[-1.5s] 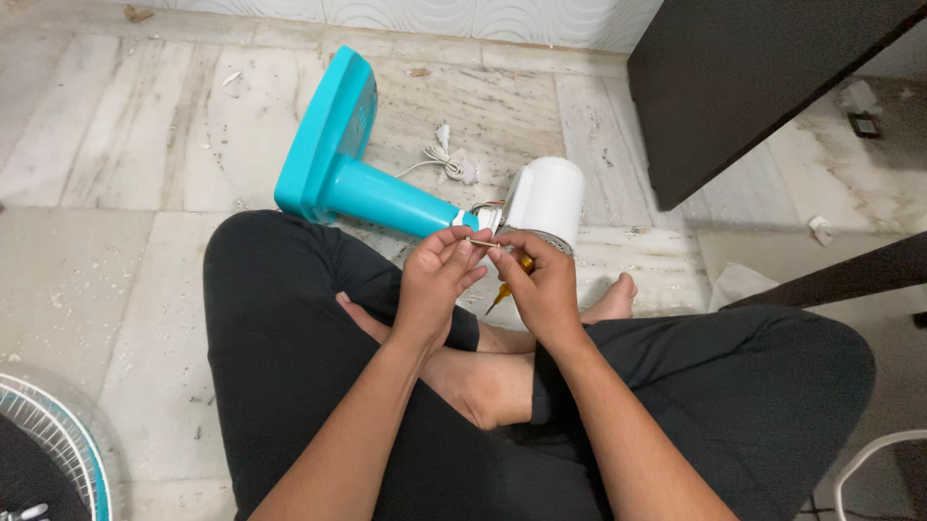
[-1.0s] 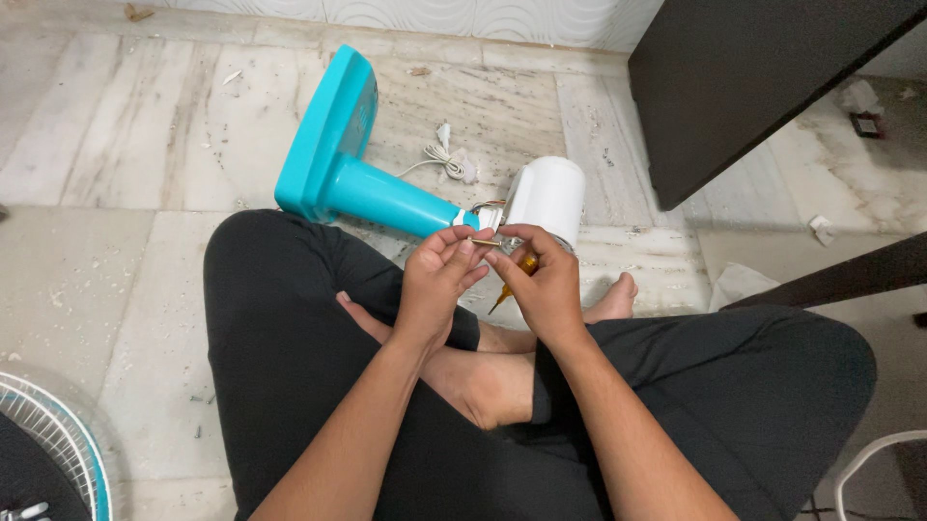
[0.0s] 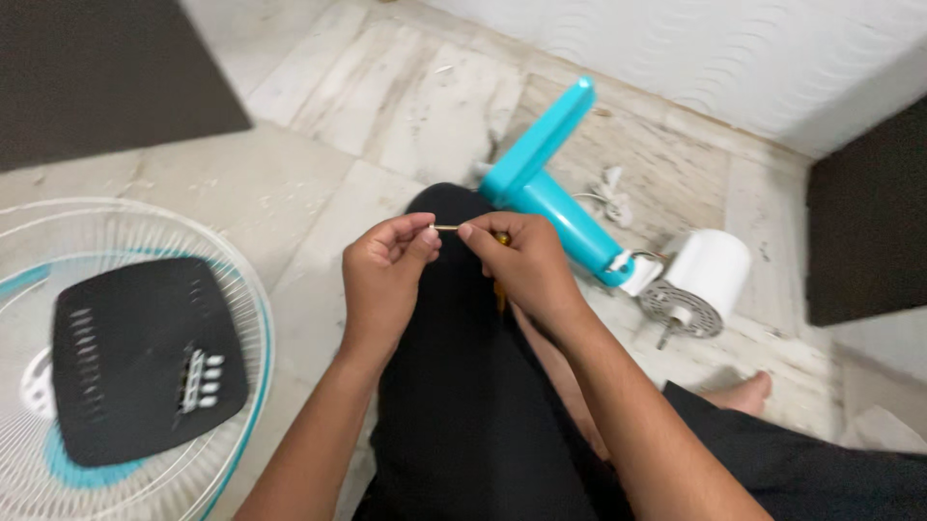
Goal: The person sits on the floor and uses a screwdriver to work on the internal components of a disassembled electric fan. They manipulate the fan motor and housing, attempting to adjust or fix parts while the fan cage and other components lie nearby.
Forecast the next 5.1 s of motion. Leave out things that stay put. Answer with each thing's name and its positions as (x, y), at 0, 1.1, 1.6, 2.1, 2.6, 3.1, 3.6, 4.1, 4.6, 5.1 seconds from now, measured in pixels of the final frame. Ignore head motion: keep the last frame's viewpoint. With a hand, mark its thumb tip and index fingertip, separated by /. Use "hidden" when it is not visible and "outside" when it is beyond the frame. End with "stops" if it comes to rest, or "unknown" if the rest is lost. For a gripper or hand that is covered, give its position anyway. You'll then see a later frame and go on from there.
teal fan stand: (536, 191) (536, 191) (536, 191) (536, 191) (564, 180) (538, 180) stops
yellow screwdriver: (500, 289) (399, 320) (397, 324) (490, 245) (743, 282) (739, 343) (701, 347) (682, 358) (667, 359) (652, 353)
long metal bolt: (448, 227) (340, 283) (346, 290) stops
left hand: (432, 230)/(434, 216) (317, 294)/(325, 298) (311, 295)/(324, 304) (421, 225)/(417, 203) (664, 248)/(667, 232) (631, 266)/(661, 251) (628, 260)/(662, 248) (631, 270)/(661, 249) (633, 267)/(665, 246) (633, 274)/(657, 247)
right hand: (462, 227)/(459, 239) (354, 303)/(354, 282) (355, 289)/(357, 270) (481, 163)/(470, 149) (801, 210)/(783, 199) (789, 279)/(777, 270) (717, 274)/(704, 267) (677, 279)/(665, 271) (647, 284)/(649, 266) (638, 277)/(642, 260)

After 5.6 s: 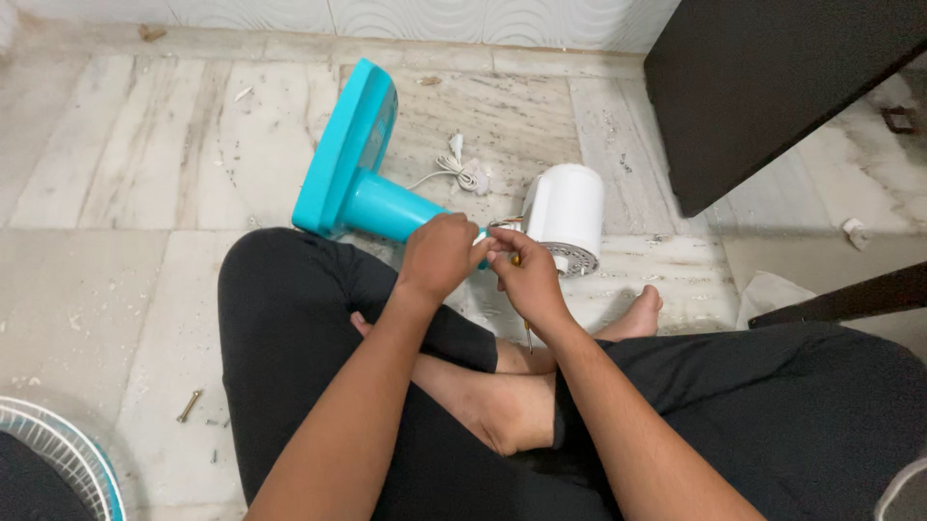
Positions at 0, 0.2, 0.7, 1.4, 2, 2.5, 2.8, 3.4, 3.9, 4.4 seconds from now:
yellow screwdriver: (526, 326) (515, 259) (516, 266) (518, 265) (518, 265) (512, 272) stops
left hand: (488, 242)/(468, 245) (487, 235)/(467, 246) (467, 238)/(480, 226) (477, 248)/(466, 234) (468, 235)/(471, 220) (472, 248)/(474, 231) (476, 247)/(460, 246) (477, 247)/(473, 230) (472, 241)/(473, 219) (478, 242)/(452, 253)
right hand: (490, 255)/(487, 231) (489, 254)/(489, 230) (488, 262)/(488, 237) (491, 259)/(491, 240) (492, 260)/(491, 234) (484, 268)/(484, 251) (490, 262)/(492, 236) stops

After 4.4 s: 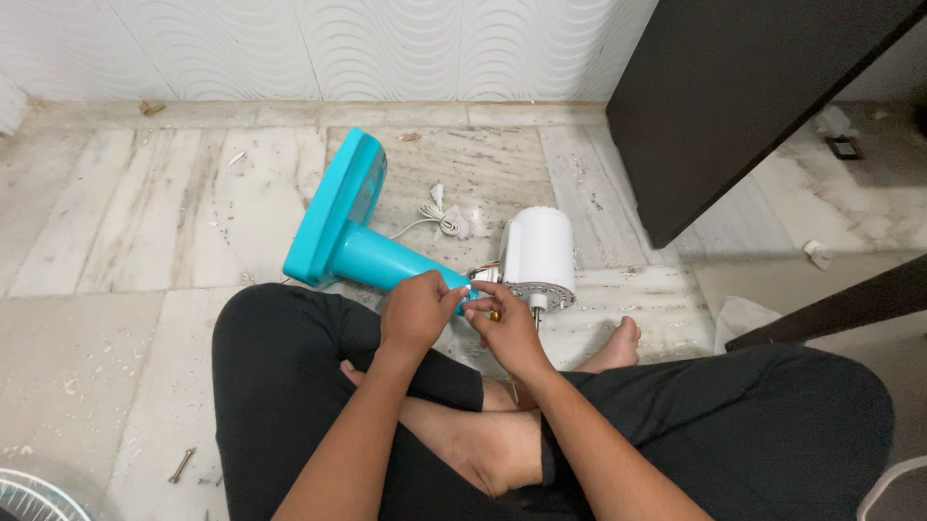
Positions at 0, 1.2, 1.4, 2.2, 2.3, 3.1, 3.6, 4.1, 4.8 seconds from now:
yellow screwdriver: (495, 316) (490, 383) (491, 367) (496, 311) (490, 316) (497, 314) (486, 321) (498, 318) (485, 323)
left hand: (464, 291)/(440, 303) (456, 279)/(449, 281) (454, 284)/(439, 296) (448, 288)/(448, 275) (454, 298)/(462, 271) (450, 291)/(452, 270) (454, 294)/(466, 277) (461, 302)/(452, 287) (457, 297)/(464, 281)

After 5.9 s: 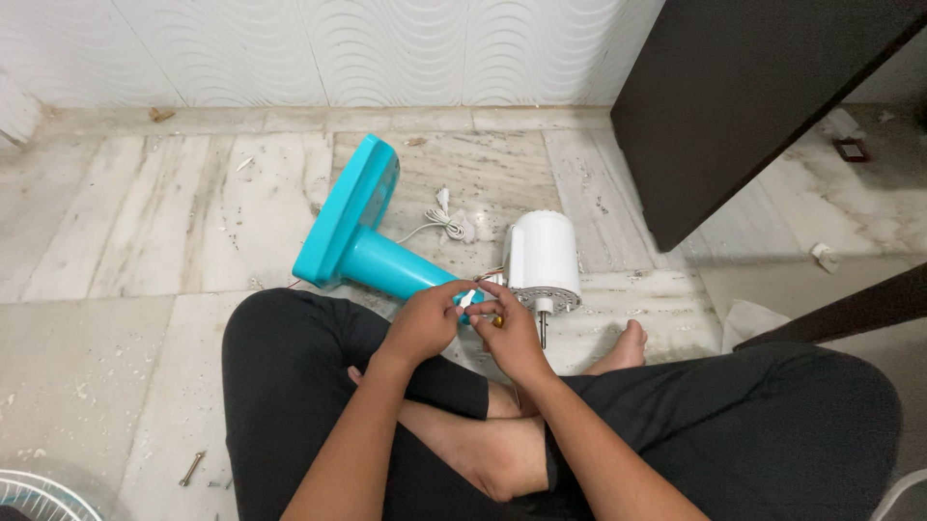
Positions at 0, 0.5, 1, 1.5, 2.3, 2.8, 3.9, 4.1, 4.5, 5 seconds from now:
yellow screwdriver: (498, 321) (497, 326) (495, 329) (507, 367) (508, 360) (503, 319) (510, 368) (509, 370) (497, 360) (315, 397)
white plastic wing knob: (466, 298) (463, 300) (463, 306) (466, 298) (468, 293) (466, 297) (467, 303) (470, 299) (465, 286) (278, 407)
left hand: (462, 310)/(474, 283) (467, 306)/(459, 291) (459, 297)/(456, 290) (455, 297)/(458, 286) (467, 304)/(453, 299) (460, 295)/(455, 283) (462, 284)/(452, 287) (472, 303)/(468, 286) (458, 292)/(461, 278) (250, 425)/(240, 415)
right hand: (475, 322)/(480, 287) (470, 325)/(473, 300) (463, 327)/(465, 308) (476, 313)/(478, 293) (486, 310)/(487, 282) (474, 316)/(476, 291) (480, 316)/(481, 288) (474, 317)/(472, 292) (466, 299)/(465, 282) (273, 423)/(259, 403)

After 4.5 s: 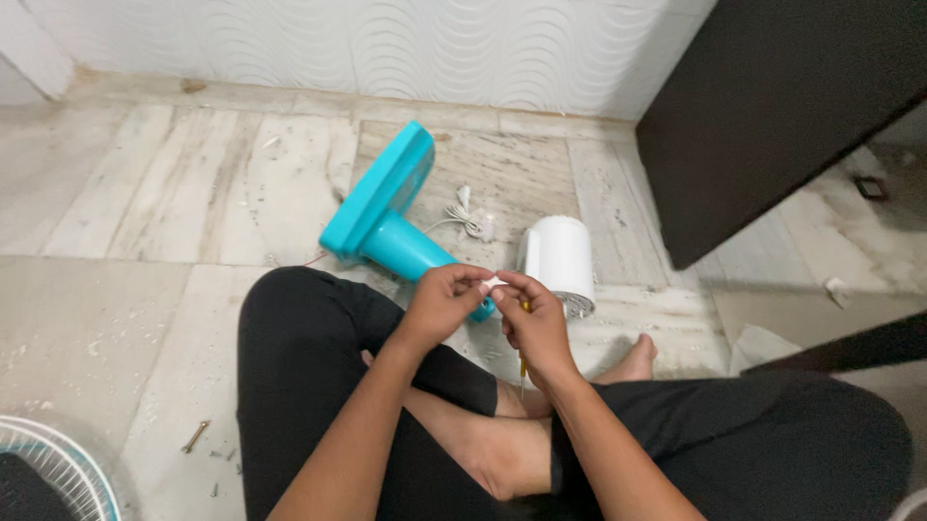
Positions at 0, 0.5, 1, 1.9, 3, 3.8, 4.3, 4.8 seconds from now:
yellow screwdriver: (523, 359) (349, 376) outside (280, 490) (390, 348) (580, 355) (568, 374) (588, 369)
white plastic wing knob: (492, 284) (304, 385) (204, 498) (211, 489) (214, 464) stops
left hand: (488, 288)/(491, 275) (288, 396)/(278, 386) outside/(159, 516) outside/(177, 510) (264, 332)/(235, 308) (442, 268)/(427, 263) (443, 255)/(434, 262) (434, 250)/(426, 258)
right hand: (497, 296)/(496, 279) (308, 397)/(294, 377) outside/(184, 479) (184, 495)/(200, 462) (345, 299)/(329, 268) (575, 299)/(569, 279) (557, 303)/(555, 306) (586, 314)/(584, 308)

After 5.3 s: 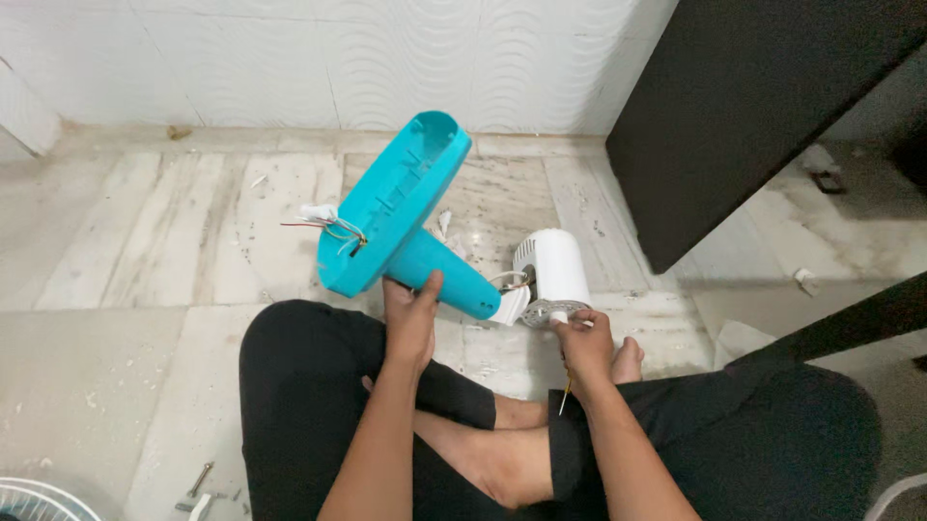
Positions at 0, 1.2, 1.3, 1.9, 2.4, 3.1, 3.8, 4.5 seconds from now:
teal fan stand: (406, 243) (371, 254) (366, 253) (354, 263) (371, 245) (379, 249) (369, 256) (369, 256)
white fan motor: (553, 276) (539, 280) (539, 278) (539, 280) (533, 277) (524, 272) (511, 286) (494, 287)
left hand: (439, 276)/(410, 251) (403, 271)/(387, 273) (399, 272)/(383, 273) (382, 271)/(374, 272) (427, 279)/(378, 262) (471, 305)/(413, 264) (498, 362)/(489, 310) (515, 371)/(460, 291)
right hand: (553, 322)/(575, 316) (545, 324)/(560, 321) (546, 324)/(559, 323) (541, 322)/(558, 321) (539, 331)/(558, 315) (534, 329)/(550, 304) (530, 333)/(531, 317) (522, 311)/(526, 285)

